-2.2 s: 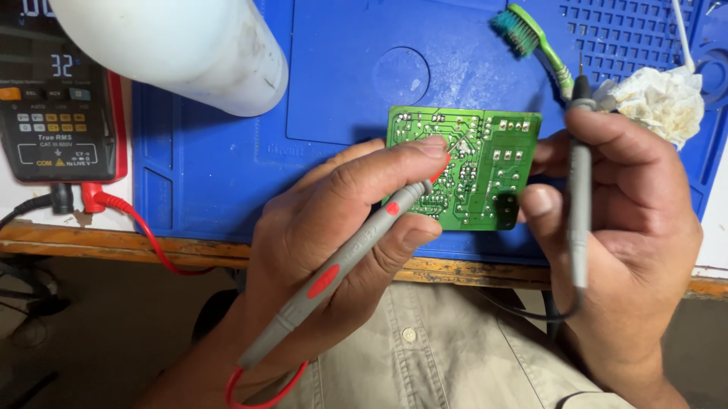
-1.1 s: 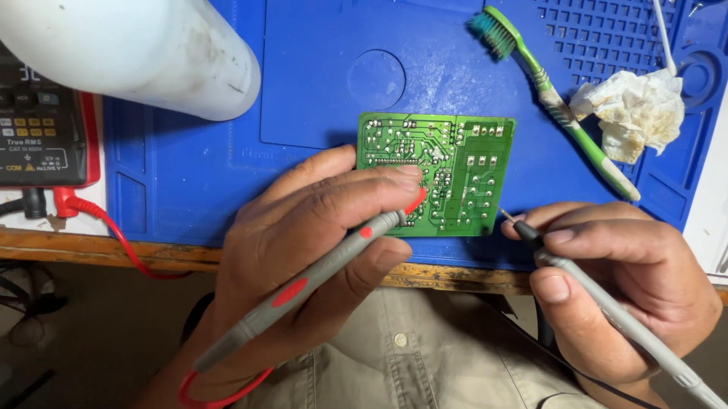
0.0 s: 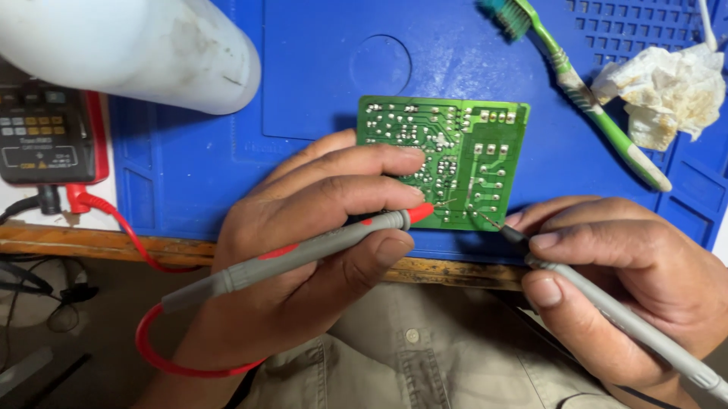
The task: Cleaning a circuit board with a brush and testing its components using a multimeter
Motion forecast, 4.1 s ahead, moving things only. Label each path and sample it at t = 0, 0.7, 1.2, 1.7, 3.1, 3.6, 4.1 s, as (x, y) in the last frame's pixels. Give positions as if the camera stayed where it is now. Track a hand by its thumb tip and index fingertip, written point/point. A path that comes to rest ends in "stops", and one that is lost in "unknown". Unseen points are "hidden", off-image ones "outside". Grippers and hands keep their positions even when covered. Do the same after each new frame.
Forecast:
gray multimeter probe with red tip: (301, 252) (291, 260) (293, 258) (296, 260) (301, 266) (288, 271) (279, 264)
gray multimeter probe with black tip: (620, 312) (599, 303) (601, 297) (602, 297) (611, 308) (613, 309) (659, 259)
left hand: (400, 238)/(420, 207) (381, 232)/(408, 206) (383, 227)/(407, 204) (393, 225)/(411, 203) (393, 228)/(409, 208) (385, 238)/(410, 210) (376, 232)/(407, 203)
right hand: (538, 277)/(546, 246) (519, 273)/(523, 239) (520, 266)/(525, 236) (514, 265)/(518, 238) (512, 262)/(522, 242) (533, 279)/(534, 244) (600, 210)/(616, 167)

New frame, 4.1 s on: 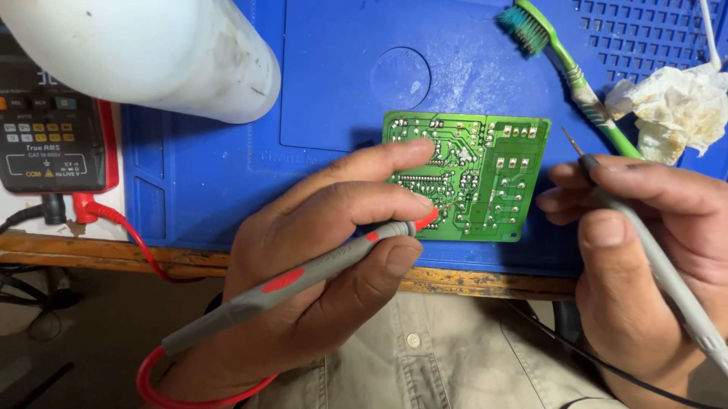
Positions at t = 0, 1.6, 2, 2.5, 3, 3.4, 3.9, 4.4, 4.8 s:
green and tan circuit board: (461, 176) (449, 175) (447, 179) (440, 185) (441, 181) (451, 175) (466, 172) (471, 174) (459, 176)
gray multimeter probe with red tip: (304, 276) (315, 283) (316, 284) (360, 266) (371, 255) (319, 278) (290, 287) (283, 293) (268, 293)
gray multimeter probe with black tip: (663, 267) (602, 330) (600, 332) (572, 275) (575, 269) (616, 335) (641, 311) (635, 306) (629, 293)
left hand: (406, 244)/(427, 214) (412, 258)/(433, 232) (414, 253)/(427, 234) (437, 247)/(429, 236) (441, 247)/(437, 233) (418, 252)/(426, 227) (403, 261)/(422, 220) (396, 268)/(416, 223) (375, 269)/(400, 216)
right hand: (607, 219)/(620, 177) (509, 289)/(523, 260) (505, 284)/(516, 261) (521, 260)/(532, 231) (522, 267)/(531, 236) (509, 286)/(519, 264) (554, 258)/(567, 234) (551, 256)/(565, 227) (555, 248)/(573, 227)

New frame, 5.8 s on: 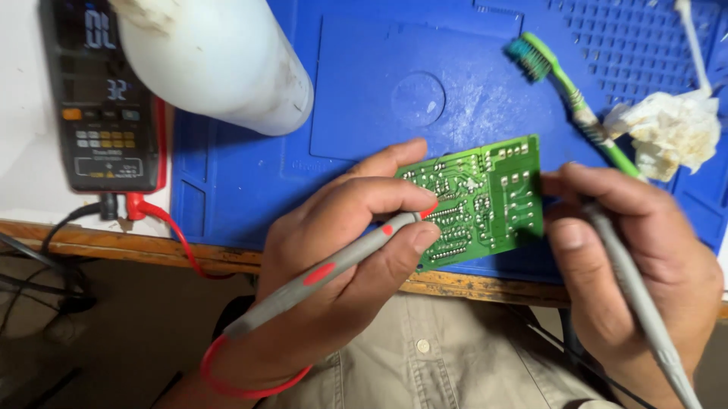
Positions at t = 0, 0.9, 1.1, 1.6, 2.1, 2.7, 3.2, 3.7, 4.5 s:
green and tan circuit board: (472, 202) (476, 189) (476, 189) (469, 165) (458, 158) (451, 156) (466, 158) (457, 170) (451, 171)
gray multimeter probe with red tip: (332, 267) (358, 385) (347, 376) (437, 217) (424, 212) (419, 237) (427, 241) (430, 245) (434, 246)
gray multimeter probe with black tip: (637, 290) (646, 344) (652, 357) (571, 270) (574, 287) (578, 284) (578, 288) (565, 300) (562, 299)
left hand: (426, 230)/(428, 204) outside/(438, 283) outside/(411, 247) (467, 225)/(480, 145) (439, 186)/(466, 151) (444, 191)/(457, 168) (449, 198)/(466, 175) (457, 205)/(472, 177) (456, 204)/(479, 177)
right hand: (568, 223)/(577, 175) (573, 279)/(564, 238) (576, 282)/(569, 247) (498, 219)/(531, 177) (505, 238)/(533, 210) (508, 248)/(533, 219) (505, 260)/(532, 225) (481, 277)/(517, 240) (485, 276)/(513, 236)

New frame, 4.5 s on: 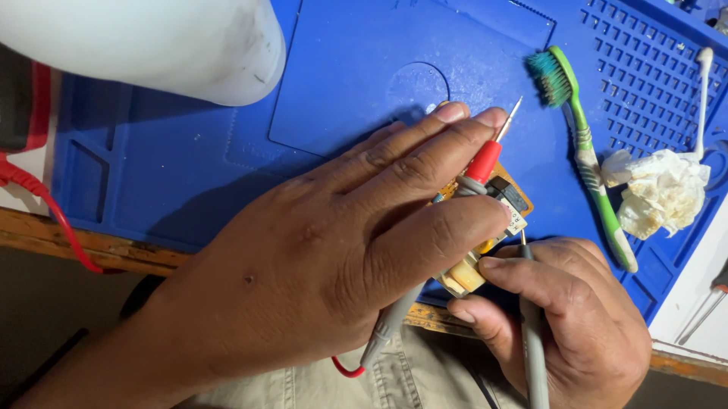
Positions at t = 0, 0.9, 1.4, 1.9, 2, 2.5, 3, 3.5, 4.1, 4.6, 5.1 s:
green and tan circuit board: (461, 202) (478, 189) (488, 181) (490, 200) (492, 206) (473, 210) (476, 198) (492, 195) (487, 191) (487, 192) (474, 196)
gray multimeter probe with red tip: (415, 284) (421, 273) (418, 273) (412, 397) (404, 399) outside outside outside stops
gray multimeter probe with black tip: (532, 347) (539, 342) (627, 328) (588, 357) (584, 360) (564, 362) (561, 359) (568, 360) (567, 357) stops
left hand: (450, 235)/(486, 210) (442, 225)/(484, 207) (440, 228)/(484, 210) (480, 358)/(503, 273) (481, 383)/(486, 290) (487, 387)/(461, 323) (488, 368)/(468, 310) (489, 353)/(473, 293) (488, 336)/(468, 287) stops
right hand: (453, 305)/(492, 267) (483, 281)/(493, 270) (652, 363)/(585, 243) (521, 301)/(550, 268) (515, 304)/(544, 273) (495, 302)/(511, 286) (494, 298)/(506, 286) (498, 298)/(515, 288) (498, 293)/(515, 282) stops

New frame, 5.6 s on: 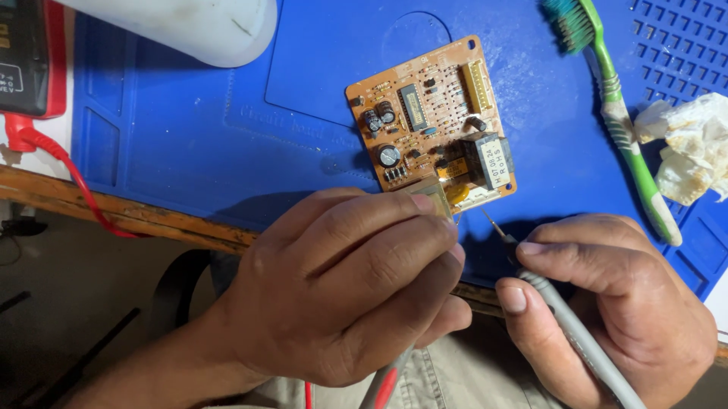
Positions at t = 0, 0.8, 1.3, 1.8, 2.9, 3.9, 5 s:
green and tan circuit board: (431, 133) (434, 133) (437, 132) (425, 141) (447, 132) stops
gray multimeter probe with red tip: (389, 377) (384, 384) (397, 386) hidden (396, 378) (394, 368) (403, 364)
gray multimeter probe with black tip: (580, 335) (575, 336) (578, 335) (550, 221) (593, 345) (581, 328) (605, 329)
left hand: (471, 322)/(456, 257) (469, 334)/(458, 262) (478, 317)/(466, 262) (472, 288)/(455, 268) (480, 307)/(466, 255) (470, 274)/(461, 264) (478, 290)/(466, 258)
right hand: (509, 281)/(533, 253) (498, 279)/(522, 244) (493, 277)/(518, 252) (544, 224)/(530, 195) (510, 286)/(523, 267) (507, 262)/(519, 250) (535, 272)/(559, 251)

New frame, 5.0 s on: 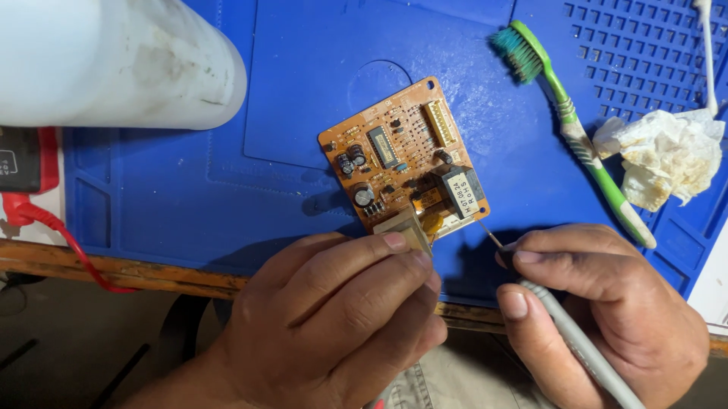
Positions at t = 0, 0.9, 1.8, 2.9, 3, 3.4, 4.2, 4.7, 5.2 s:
green and tan circuit board: (404, 172) (405, 170) (407, 170) (403, 179) (405, 184) (436, 180) (420, 163) (416, 159) (501, 323)
gray multimeter probe with red tip: (378, 403) hidden hidden (373, 332) (383, 335) (380, 333) (363, 320) (358, 331) (252, 320)
gray multimeter probe with black tip: (578, 343) (569, 339) (575, 342) (607, 342) (609, 341) (594, 345) (555, 357) (604, 357) (619, 374)
left hand: (443, 324)/(434, 289) (447, 327)/(434, 297) (449, 329)/(436, 292) (422, 259)/(426, 237) (423, 288)/(434, 226) (429, 245)/(448, 237) (414, 227)/(424, 229) (417, 233)/(430, 222) (448, 340)/(460, 274)
right hand: (510, 289)/(529, 268) (497, 279)/(505, 266) (509, 290)/(529, 265) (536, 269)/(559, 228) (535, 267)/(558, 228) (519, 274)/(537, 236) (486, 310)/(493, 283) (538, 317)/(561, 277) (554, 291)/(568, 243)

